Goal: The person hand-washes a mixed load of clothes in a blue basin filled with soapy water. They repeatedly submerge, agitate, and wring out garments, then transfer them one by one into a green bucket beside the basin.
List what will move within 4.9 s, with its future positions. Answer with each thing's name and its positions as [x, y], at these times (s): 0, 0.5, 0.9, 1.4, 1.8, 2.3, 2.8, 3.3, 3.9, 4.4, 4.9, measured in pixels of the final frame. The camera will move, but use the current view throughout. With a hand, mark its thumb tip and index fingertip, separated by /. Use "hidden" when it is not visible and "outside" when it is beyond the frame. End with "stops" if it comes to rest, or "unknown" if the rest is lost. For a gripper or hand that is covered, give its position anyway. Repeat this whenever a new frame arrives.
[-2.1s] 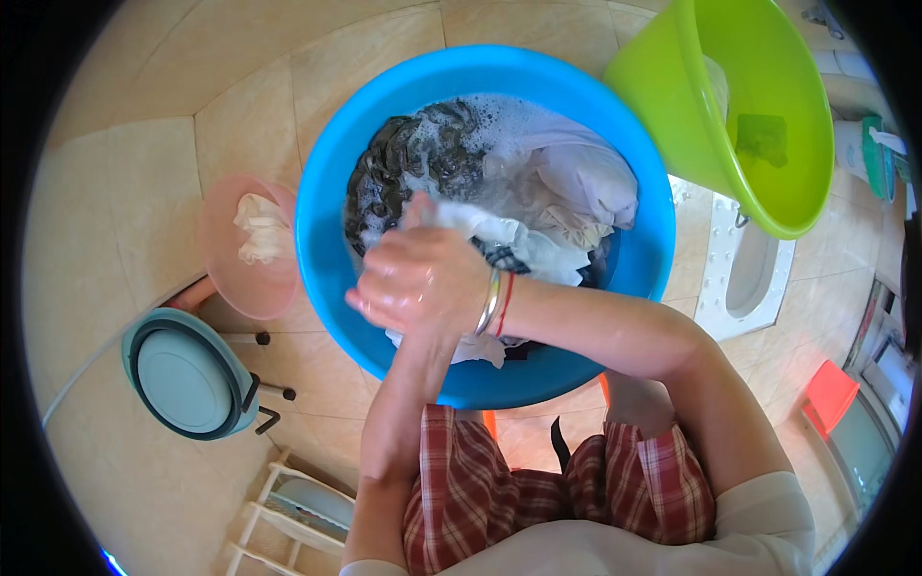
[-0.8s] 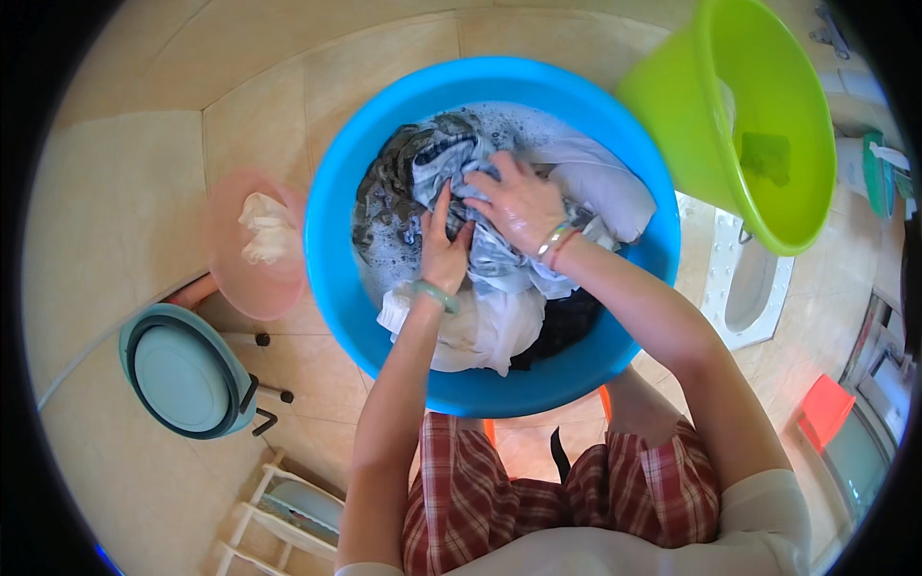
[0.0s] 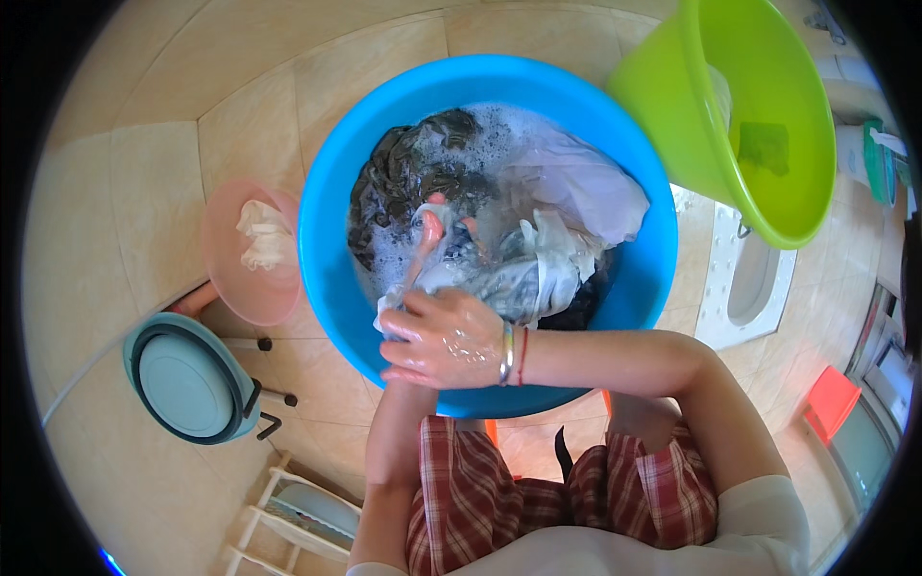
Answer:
pale blue garment with plaid trim: [504, 274] [485, 264] [473, 266] [504, 256] [543, 234] [485, 283] [429, 389] [453, 203] [435, 192] [447, 195] [445, 258]
left hand: [411, 226]/[422, 196] [407, 218]/[435, 201] [440, 251]/[404, 195] [431, 225]/[443, 201] [436, 242]/[446, 226] [457, 308]/[437, 266] outside/[291, 554] [382, 322]/[388, 279] [474, 228]/[473, 188] [454, 231]/[443, 207] [435, 239]/[449, 253]
right hand: [398, 367]/[411, 349] [509, 208]/[516, 205] [485, 238]/[469, 204] [429, 359]/[418, 340] [432, 268]/[435, 263] [444, 237]/[424, 228] [514, 171]/[471, 178] [540, 135]/[545, 110] [501, 174]/[513, 148] [521, 196]/[501, 176] [450, 338]/[441, 316]

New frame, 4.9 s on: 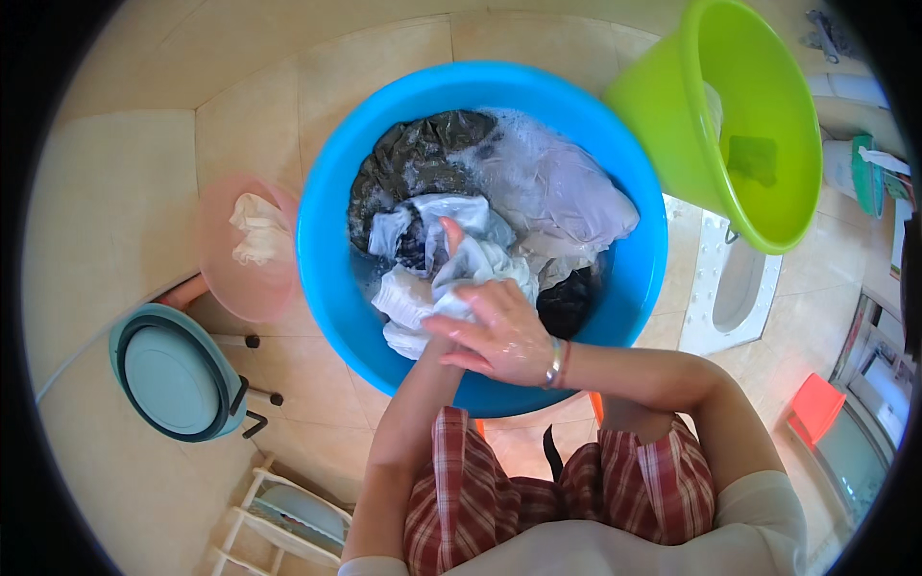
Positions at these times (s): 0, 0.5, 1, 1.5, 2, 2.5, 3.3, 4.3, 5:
pale blue garment with plaid trim: [454, 252] [444, 239] [444, 238] [457, 232] [448, 233] [457, 229] [459, 226] [481, 230] [477, 218]
left hand: [444, 234]/[458, 247] [477, 234]/[504, 239] [478, 234]/[499, 231] [473, 238]/[488, 237] [479, 238]/[493, 237] [479, 231]/[500, 233] [471, 232]/[494, 234] [472, 235]/[490, 235] [502, 295]/[501, 243]
right hand: [456, 330]/[449, 307] [483, 269]/[495, 268] [480, 245]/[489, 241] [474, 225]/[480, 221] [484, 222]/[488, 220] [480, 237]/[483, 234] [479, 224]/[484, 219] [483, 233]/[492, 233] [530, 227]/[504, 200]

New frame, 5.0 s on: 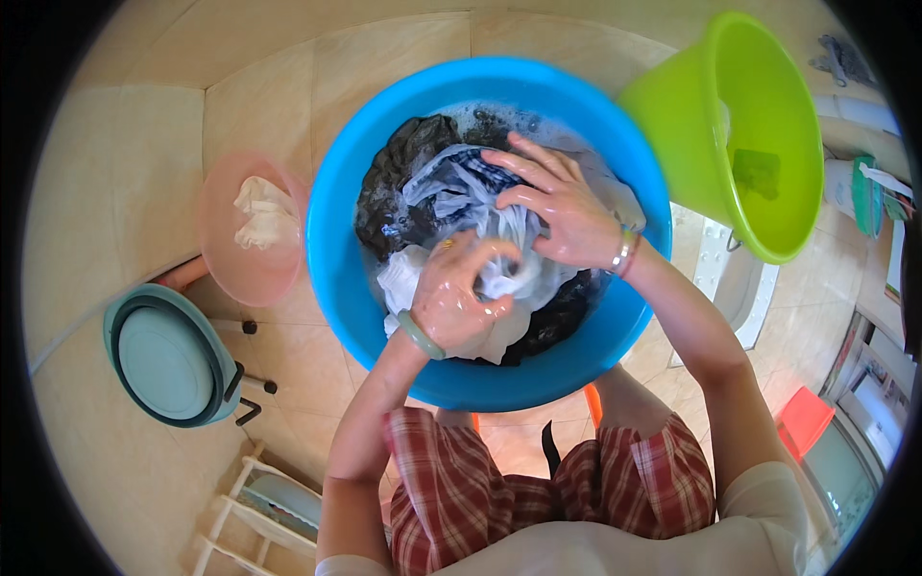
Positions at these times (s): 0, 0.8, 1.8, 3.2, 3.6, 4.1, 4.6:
pale blue garment with plaid trim: [483, 216] [483, 223] [473, 231] [481, 208] [450, 221] [412, 232] [540, 333]
left hand: [504, 293]/[506, 241] [470, 238]/[452, 187] [448, 221]/[492, 218] [533, 248]/[519, 237] [407, 185]/[435, 170] [416, 199]/[410, 176] [546, 319]/[566, 309]
right hand: [534, 227]/[510, 199] [508, 224]/[505, 193] [527, 187]/[497, 126] [460, 208]/[469, 204] [553, 188]/[493, 169] [563, 203]/[471, 214] [494, 257]/[466, 236]

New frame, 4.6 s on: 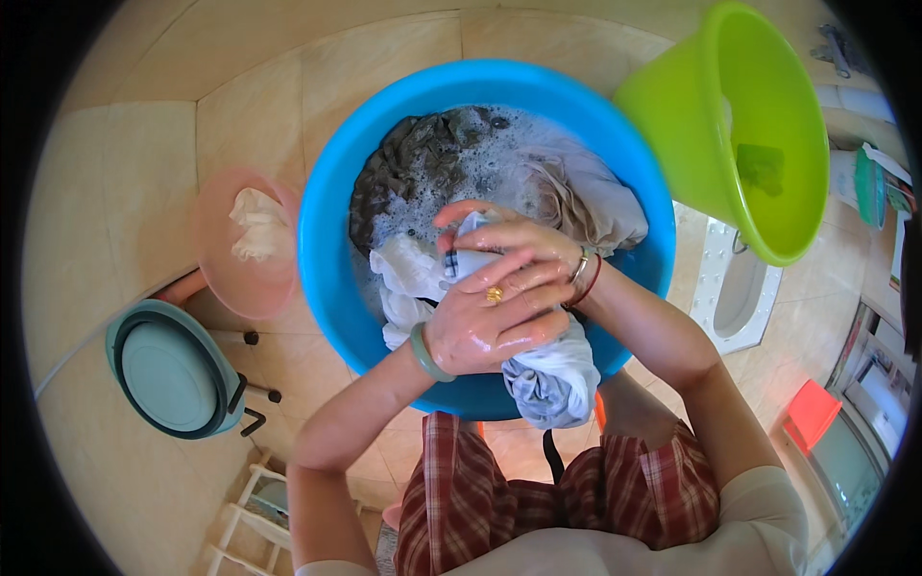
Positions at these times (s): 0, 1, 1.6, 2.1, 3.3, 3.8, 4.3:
pale blue garment with plaid trim: [533, 346] [508, 334] [429, 249] [539, 152] [748, 85] stops
dark olive garment: [413, 161] [413, 161] [413, 161] [413, 161] [413, 161] [413, 161] [447, 193]
left hand: [539, 331]/[559, 321] [538, 351]/[556, 344] [440, 241]/[419, 203] [564, 150]/[554, 119] [472, 201]/[466, 172] [434, 315]/[424, 280] [463, 281]/[466, 242]
right hand: [480, 271]/[451, 251] [441, 312]/[461, 326] [524, 242]/[509, 210] [697, 213]/[637, 166] [559, 174]/[526, 143] [499, 225]/[487, 203] [518, 304]/[525, 293]

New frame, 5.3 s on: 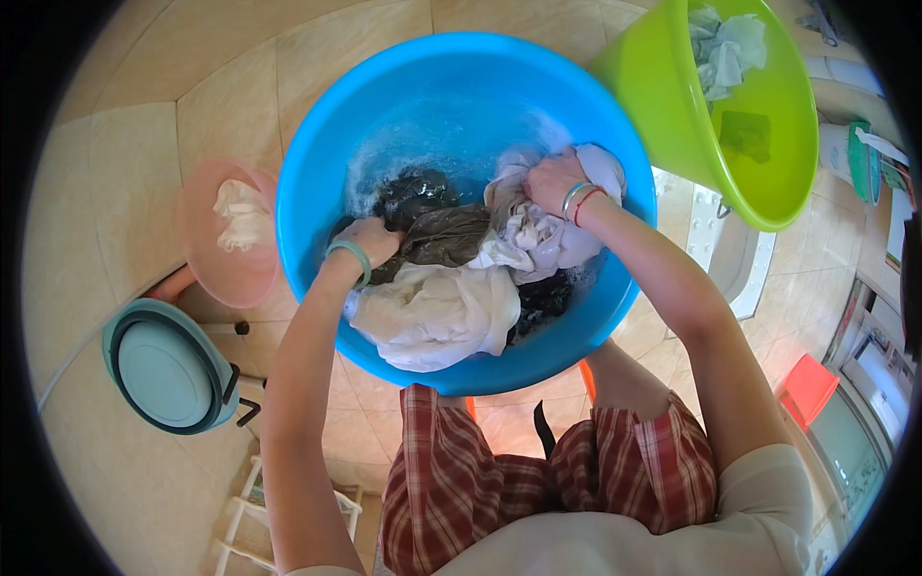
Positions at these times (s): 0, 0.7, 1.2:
lavender garment: [555, 213] [548, 194] [548, 194]
white garment: [436, 311] [432, 308] [413, 300]
left hand: [399, 235]/[379, 233] [434, 242]/[433, 198] [420, 221]/[423, 202]
right hand: [529, 190]/[536, 190] [478, 323]/[468, 298] [496, 282]/[497, 277]

